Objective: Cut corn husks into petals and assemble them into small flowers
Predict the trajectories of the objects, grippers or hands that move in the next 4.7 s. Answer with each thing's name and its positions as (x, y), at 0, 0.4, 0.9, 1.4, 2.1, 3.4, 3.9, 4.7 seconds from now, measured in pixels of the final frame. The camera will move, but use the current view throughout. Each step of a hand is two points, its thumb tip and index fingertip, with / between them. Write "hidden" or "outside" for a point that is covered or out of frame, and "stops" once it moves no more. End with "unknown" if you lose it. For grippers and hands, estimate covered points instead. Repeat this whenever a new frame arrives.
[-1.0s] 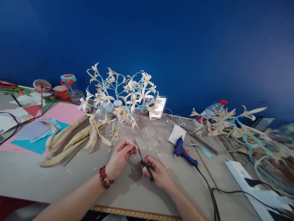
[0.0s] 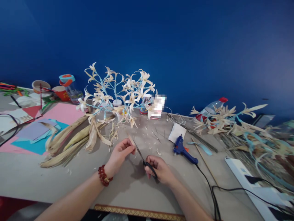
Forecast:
black-handled scissors: (144, 161) (145, 162) (147, 162) (148, 162) (146, 162) (145, 161) (151, 153) (143, 159)
small corn husk petal: (133, 142) (134, 147) (135, 149) (136, 149) (135, 148) (135, 146) (143, 156) (136, 146)
left hand: (135, 146)/(133, 148) (137, 150)/(135, 152) (138, 151)/(135, 152) (138, 152)/(136, 154) (138, 150)/(135, 152) (135, 146)/(133, 148) (144, 157)/(144, 153) (137, 147)/(135, 148)
right hand: (143, 167)/(149, 168) (144, 169)/(151, 168) (145, 169)/(153, 169) (147, 168)/(155, 168) (143, 170)/(151, 169) (143, 168)/(149, 167) (143, 163)/(151, 157) (141, 166)/(146, 167)

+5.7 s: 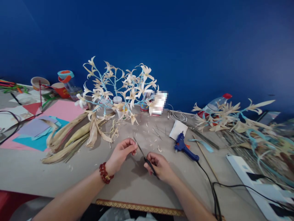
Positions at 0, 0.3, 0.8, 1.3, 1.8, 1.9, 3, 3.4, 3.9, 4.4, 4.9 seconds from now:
black-handled scissors: (145, 158) (146, 158) (148, 156) (145, 158) (146, 158) (146, 158) (147, 159) (147, 160) (151, 153) (150, 153) (155, 150)
small corn husk petal: (135, 144) (135, 144) (135, 141) (134, 141) (134, 141) (134, 141) (135, 143) (135, 144) (137, 146) (142, 149) (146, 157)
left hand: (138, 145)/(135, 148) (138, 145)/(135, 148) (136, 143)/(134, 143) (135, 142)/(133, 144) (135, 142)/(133, 144) (135, 142)/(133, 144) (138, 145)/(134, 146) (138, 145)/(134, 146) (139, 148)/(137, 148) (142, 149)/(140, 150) (147, 156)/(143, 158)
right hand: (142, 164)/(150, 166) (144, 162)/(152, 165) (148, 161)/(151, 163) (143, 165)/(149, 165) (143, 165)/(150, 166) (142, 165)/(151, 166) (145, 166)/(152, 166) (146, 166)/(153, 167) (151, 157)/(153, 159) (147, 160)/(151, 156) (146, 159)/(152, 153)

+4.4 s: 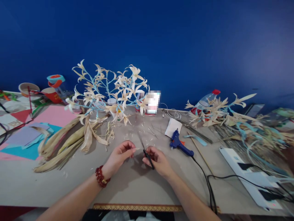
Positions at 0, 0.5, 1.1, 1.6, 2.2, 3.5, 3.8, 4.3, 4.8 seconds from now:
black-handled scissors: (145, 152) (151, 149) (151, 147) (143, 159) (143, 160) (140, 156) (140, 156) (145, 151) (144, 155)
small corn husk petal: (137, 149) (141, 156) (140, 153) (134, 148) (133, 148) (133, 144) (133, 144) (133, 145) (133, 147)
left hand: (136, 149)/(135, 150) (142, 155)/(138, 158) (139, 151)/(137, 153) (133, 147)/(130, 149) (134, 148)/(132, 150) (132, 144)/(131, 147) (131, 144)/(130, 147) (132, 144)/(132, 146) (134, 147)/(133, 151)
right hand: (142, 159)/(147, 155) (141, 159)/(148, 152) (143, 157)/(148, 152) (143, 165)/(147, 163) (143, 168)/(148, 164) (141, 164)/(145, 163) (141, 163)/(144, 163) (141, 157)/(149, 158) (148, 160)/(151, 156)

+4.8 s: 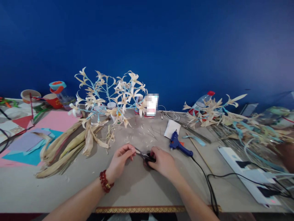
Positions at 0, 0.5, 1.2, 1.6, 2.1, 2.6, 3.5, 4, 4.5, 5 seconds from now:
black-handled scissors: (145, 157) (144, 163) stops
small corn husk petal: (134, 149) (136, 151) (138, 150) (138, 152) (139, 152) (138, 152) (142, 153) (144, 152) (141, 152) (140, 152)
left hand: (135, 149)/(134, 152) (134, 148)/(134, 152) (137, 152)/(138, 155) (134, 152)/(135, 157) (138, 154)/(141, 160) (138, 155)/(139, 159) (133, 150)/(136, 155) (133, 151)/(137, 156) (133, 151)/(138, 151) (133, 151)/(139, 153)
right hand: (148, 161)/(152, 157) (144, 156)/(143, 153) (141, 151)/(140, 153) (142, 153)/(142, 156) (141, 153)/(141, 156) (140, 153)/(140, 156) (145, 151)/(145, 153) (146, 151)/(146, 153) (145, 151)/(145, 154) (143, 153)/(144, 156)

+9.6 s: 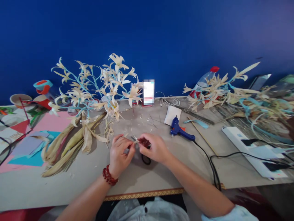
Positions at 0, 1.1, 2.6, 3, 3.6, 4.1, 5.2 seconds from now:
small corn husk petal: (136, 142) (136, 143) (136, 143) (134, 144) (135, 146) (143, 116) hidden
left hand: (133, 144)/(134, 148) (134, 145)/(135, 149) (131, 145)/(136, 142) (128, 142)/(134, 142) (133, 144)/(133, 146) (132, 142)/(132, 147) (142, 165)/(152, 157)
right hand: (141, 144)/(139, 142) (138, 145)/(138, 144) (138, 145)/(138, 144) (139, 145)/(138, 146) (137, 147)/(138, 146) (145, 117)/(145, 118) (134, 167)/(128, 147)

